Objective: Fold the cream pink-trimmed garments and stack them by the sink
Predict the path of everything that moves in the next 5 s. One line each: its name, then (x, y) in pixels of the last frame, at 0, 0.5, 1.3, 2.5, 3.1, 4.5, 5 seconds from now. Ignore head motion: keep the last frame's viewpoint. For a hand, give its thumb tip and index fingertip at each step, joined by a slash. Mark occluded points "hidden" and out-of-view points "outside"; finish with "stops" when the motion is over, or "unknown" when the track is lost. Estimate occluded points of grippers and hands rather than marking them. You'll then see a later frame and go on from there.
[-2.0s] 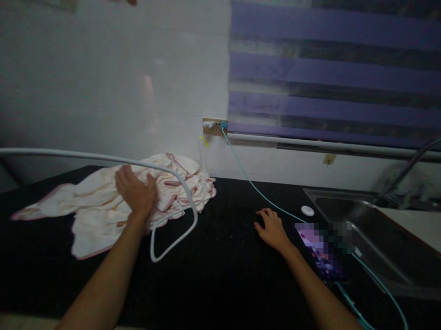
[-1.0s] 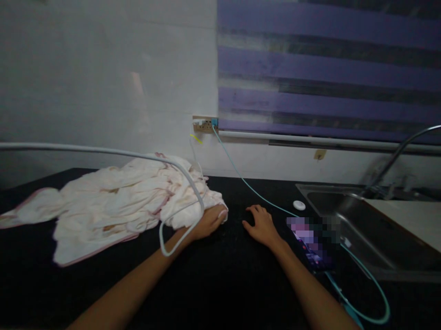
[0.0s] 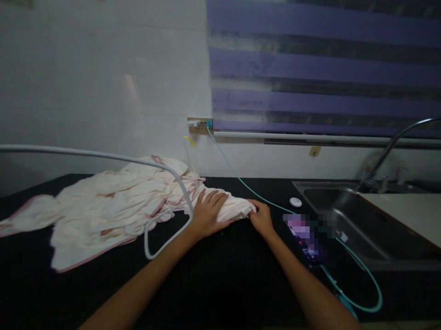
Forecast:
cream pink-trimmed garment: (225, 208) (235, 211) (235, 219) (235, 221) (235, 221) (220, 230) (218, 235)
left hand: (231, 220)/(228, 198) (223, 213)/(216, 220) (230, 219)/(227, 221) (229, 219)/(223, 226) (229, 219)/(222, 224) (212, 203)/(210, 213) (199, 186)/(203, 192)
right hand: (249, 209)/(244, 201) (257, 200)/(254, 207) (260, 207)/(261, 211) (264, 212)/(265, 217) (264, 212)/(263, 213) (248, 214)/(243, 216) (237, 251)/(225, 224)

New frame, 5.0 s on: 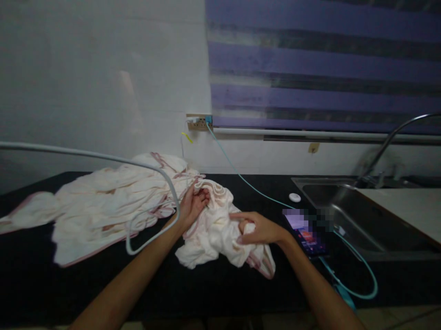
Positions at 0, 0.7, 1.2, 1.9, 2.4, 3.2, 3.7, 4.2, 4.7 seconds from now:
cream pink-trimmed garment: (219, 229) (226, 246) (228, 233) (200, 208) (206, 213) (202, 217) (201, 221) (208, 225) (213, 222)
left hand: (199, 182)/(204, 188) (235, 236)/(241, 213) (260, 304)/(278, 287) unknown
right hand: (238, 244)/(225, 218) (247, 209)/(245, 199) (249, 215)/(248, 198) (245, 216)/(239, 214) (235, 220)/(227, 216) (244, 213)/(238, 212) (246, 216)/(238, 211) (240, 217)/(242, 217) (257, 201)/(256, 200)

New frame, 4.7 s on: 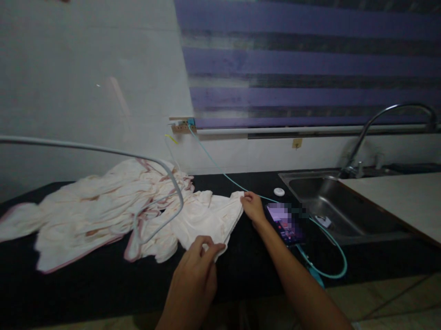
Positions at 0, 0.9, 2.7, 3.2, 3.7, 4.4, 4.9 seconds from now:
cream pink-trimmed garment: (196, 221) (203, 224) (213, 232) (212, 232) (210, 234) (214, 230) (218, 218)
left hand: (208, 263)/(225, 246) (252, 282)/(265, 253) unknown
right hand: (241, 198)/(241, 198) (248, 202)/(245, 193) (236, 204)/(241, 199) (235, 203)/(240, 196) (231, 206)/(240, 196) (234, 204)/(240, 196) (236, 203)/(241, 197)

